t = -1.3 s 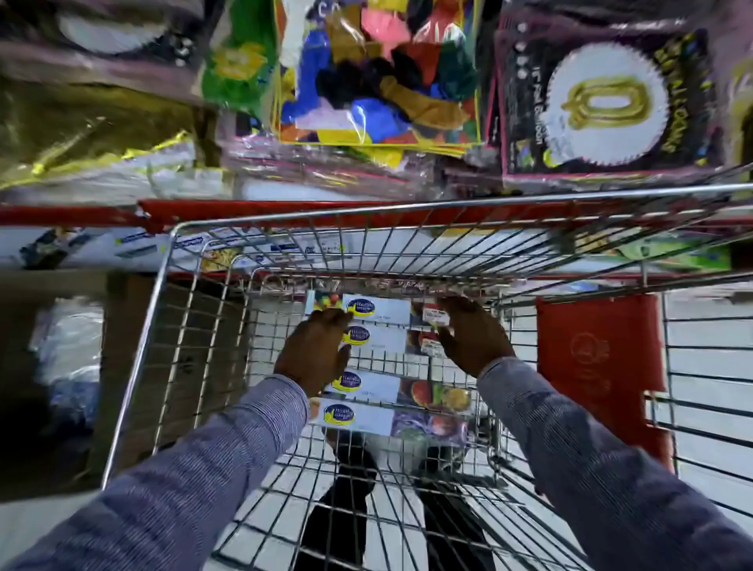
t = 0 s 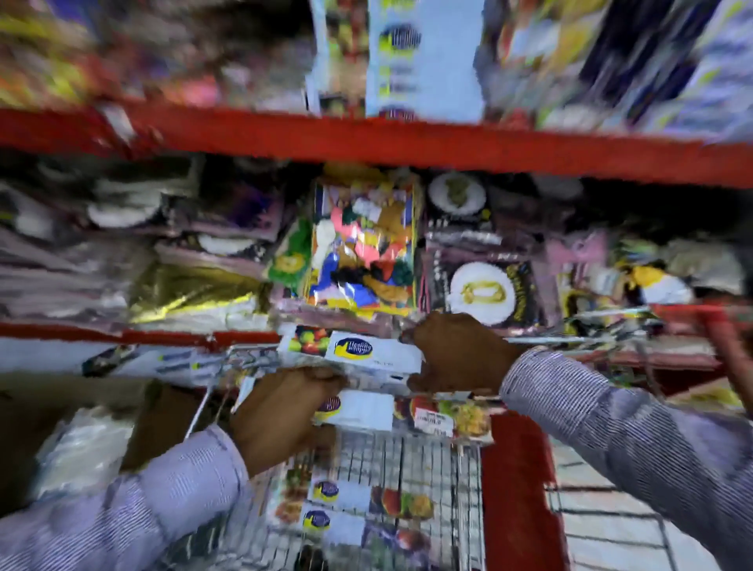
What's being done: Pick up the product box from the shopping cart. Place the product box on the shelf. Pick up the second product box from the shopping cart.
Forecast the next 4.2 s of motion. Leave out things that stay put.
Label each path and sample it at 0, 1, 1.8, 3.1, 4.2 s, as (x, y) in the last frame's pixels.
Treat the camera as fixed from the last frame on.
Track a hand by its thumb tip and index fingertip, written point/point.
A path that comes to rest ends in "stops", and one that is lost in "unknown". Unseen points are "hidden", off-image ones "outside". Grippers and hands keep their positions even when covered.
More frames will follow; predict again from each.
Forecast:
light blue cling film box: (367, 357) outside (460, 12) outside outside
light blue cling film box: (367, 414) (426, 67) (423, 101) (449, 34) hidden
left hand: (333, 449)/(351, 387) (370, 71)/outside (377, 105)/(393, 38) (424, 35)/outside (313, 507)/(320, 498)
right hand: (405, 384)/(405, 348) outside (480, 48)/outside (510, 1)/(504, 20) (369, 497)/(365, 468)

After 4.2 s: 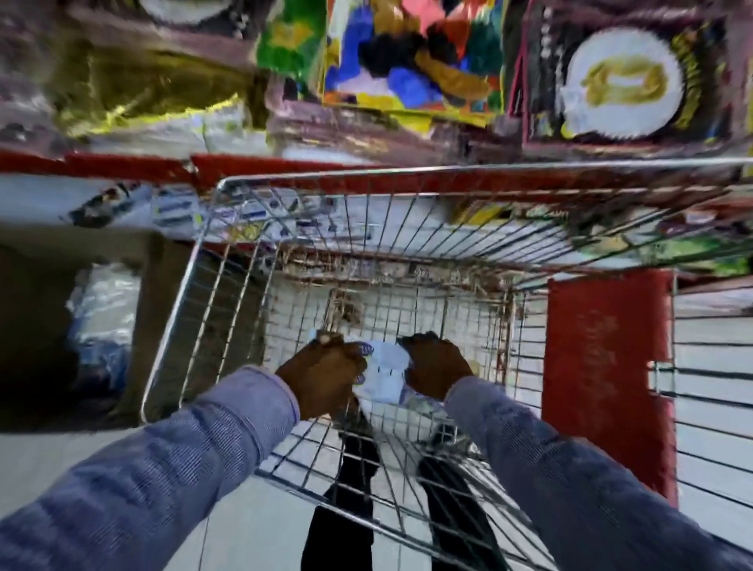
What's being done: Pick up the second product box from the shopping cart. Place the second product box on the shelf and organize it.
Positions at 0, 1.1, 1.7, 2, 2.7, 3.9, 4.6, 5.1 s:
light blue cling film box: (388, 358) (431, 211) hidden hidden hidden hidden hidden hidden
light blue cling film box: (382, 387) (415, 337) hidden hidden hidden hidden hidden hidden
left hand: (348, 379)/(355, 370) (373, 363)/(394, 311) unknown
right hand: (409, 369)/(403, 340) (473, 264)/(478, 202) unknown

